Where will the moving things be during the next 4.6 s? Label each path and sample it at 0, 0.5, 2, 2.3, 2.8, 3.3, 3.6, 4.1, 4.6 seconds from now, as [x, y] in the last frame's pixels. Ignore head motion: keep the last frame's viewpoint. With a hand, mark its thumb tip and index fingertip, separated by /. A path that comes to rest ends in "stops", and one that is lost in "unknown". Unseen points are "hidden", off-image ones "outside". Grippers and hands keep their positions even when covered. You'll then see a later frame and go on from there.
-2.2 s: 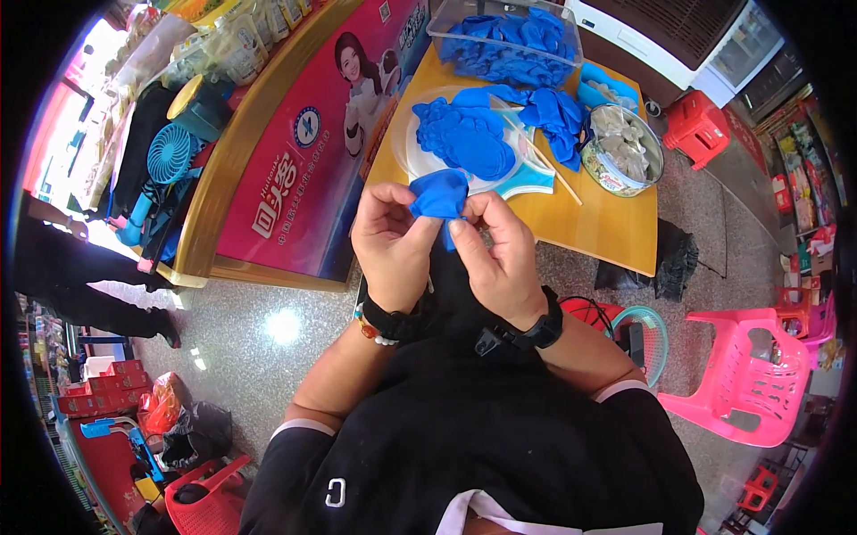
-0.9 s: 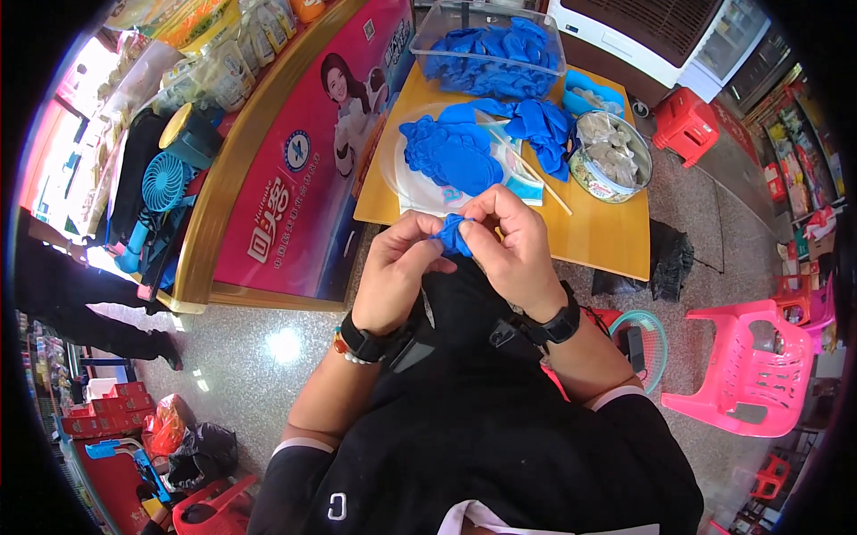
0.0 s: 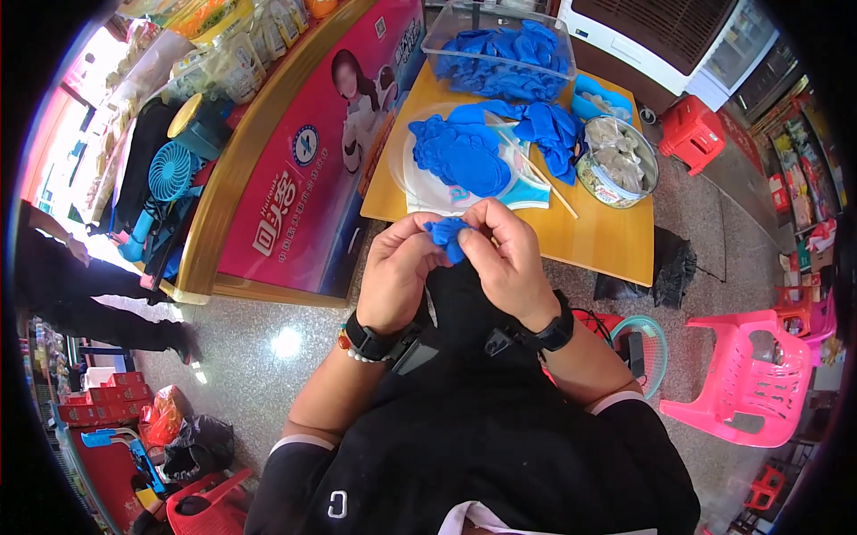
small blue fabric piece: [447, 237] [444, 218] [443, 214] [446, 218] [448, 216] [455, 224] [457, 219] [434, 230] [429, 228]
left hand: [429, 234]/[447, 226] [434, 219]/[446, 215] [427, 225]/[441, 224] [418, 221]/[433, 224] [439, 227]/[443, 216] [439, 238]/[426, 223] [421, 231]/[413, 214] [414, 223]/[419, 208] [426, 230]/[422, 224]
right hand: [462, 234]/[469, 233] [458, 228]/[462, 222] [475, 207]/[467, 217] [457, 233]/[457, 235] [452, 227]/[462, 227] [473, 222]/[487, 217] [489, 201]/[486, 206] [445, 258]/[466, 257] [443, 250]/[459, 238]

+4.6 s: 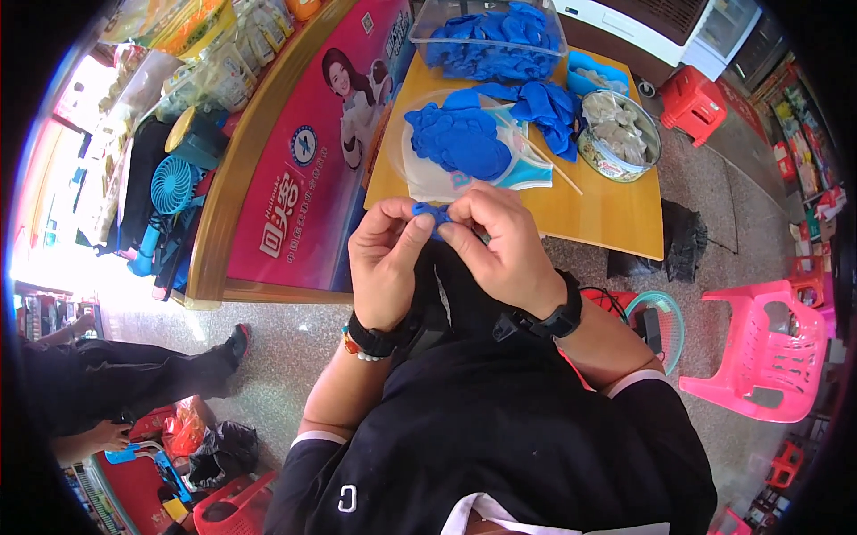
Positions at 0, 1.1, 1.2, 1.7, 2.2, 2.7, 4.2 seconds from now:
small blue fabric piece: [430, 215] [446, 223] [442, 229] [445, 237] [438, 206] [458, 206] [439, 229]
left hand: [427, 217]/[422, 212] [438, 225]/[448, 212] [435, 239]/[449, 221] [405, 246]/[449, 246] [424, 234]/[448, 206] [455, 252]/[456, 189] [401, 221]/[452, 226]
right hand: [445, 237]/[461, 222] [457, 212]/[463, 218] [454, 216]/[457, 225] [442, 220]/[440, 237] [449, 220]/[451, 209] [456, 207]/[465, 204] [460, 220]/[455, 211]

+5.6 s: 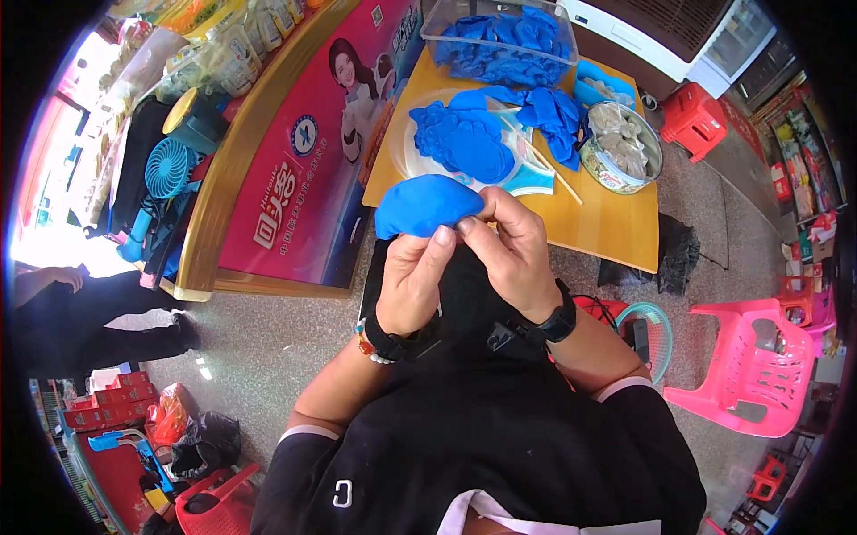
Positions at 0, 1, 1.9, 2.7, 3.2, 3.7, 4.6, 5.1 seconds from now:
small blue fabric piece: [426, 206] [438, 189] [454, 215] [452, 250] [453, 266] [453, 271] [457, 270] [442, 231]
left hand: [441, 234]/[468, 216] [417, 198]/[431, 160] [434, 217]/[462, 183] [449, 238]/[464, 250] [462, 276]/[471, 270] [456, 286]/[471, 283] [462, 293]/[478, 282] [454, 258]/[460, 241]
right hand: [460, 223]/[471, 231] [457, 247]/[472, 261] [454, 238]/[474, 244] [470, 209]/[446, 210] [463, 230]/[470, 234] [464, 242]/[472, 243] [454, 234]/[458, 239] [467, 203]/[478, 211]

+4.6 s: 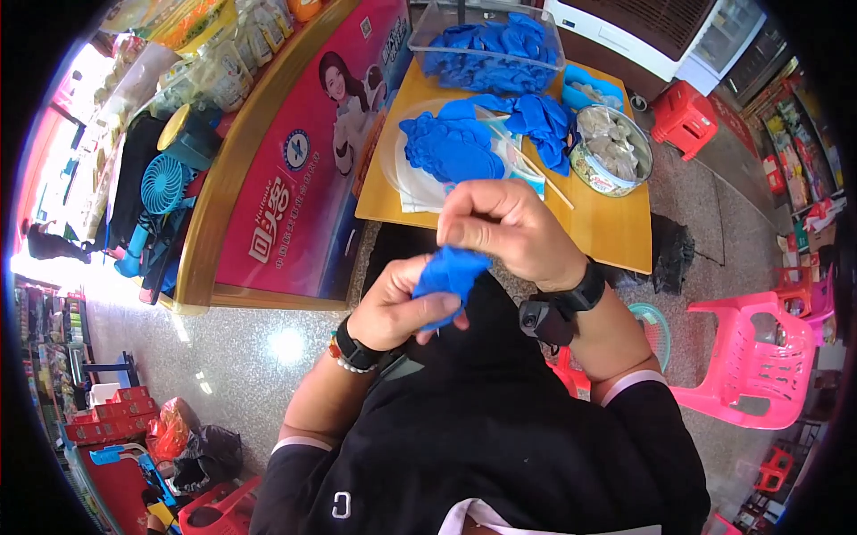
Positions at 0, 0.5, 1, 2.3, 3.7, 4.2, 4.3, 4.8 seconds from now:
small blue fabric piece: [449, 278] [433, 241] [426, 225] [388, 218] [404, 211] [362, 210] [364, 211] [401, 216]
thin wooden stick: [545, 179] [545, 179] [545, 179] [534, 167] [466, 118] [450, 231] [448, 240] [458, 247]
plastic sheet with stack of flat blue fabric pieces: [451, 148] [451, 148] [451, 148] [451, 148] [418, 165] [417, 176] stops
left hand: [455, 300]/[470, 289] [446, 267]/[451, 250] [440, 260]/[442, 220] [361, 194]/[386, 210] [383, 188]/[408, 203] [327, 194]/[364, 192] [329, 196]/[359, 190] [379, 201]/[400, 211]
right hand: [443, 243]/[448, 248] [456, 212]/[468, 219] [472, 206]/[469, 197] [553, 192]/[561, 187] [477, 164]/[485, 173] [517, 266]/[504, 253] [517, 268]/[503, 256] [483, 268]/[471, 261]

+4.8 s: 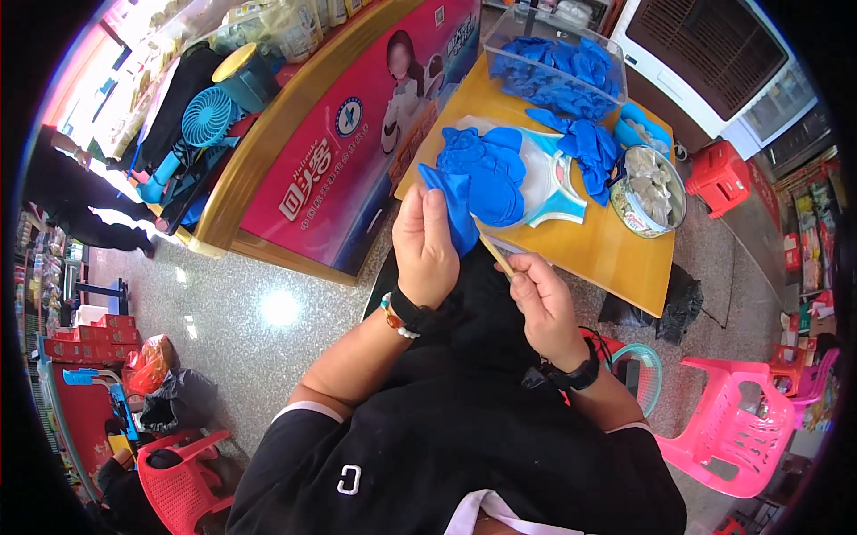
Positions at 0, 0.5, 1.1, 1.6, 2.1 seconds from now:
small blue fabric piece: [454, 207] [441, 230] [450, 237] [451, 234] [429, 224]
thin wooden stick: [494, 250] [475, 260] [485, 251] [484, 256] [474, 252]
left hand: [436, 187]/[454, 202] [414, 190]/[444, 194] [446, 198]/[461, 209] [426, 196]/[453, 197] [385, 184]/[405, 182]
right hand: [515, 276]/[504, 267] [500, 284]/[491, 269] [509, 269]/[494, 250] [505, 280]/[491, 260] [499, 278]/[480, 264]

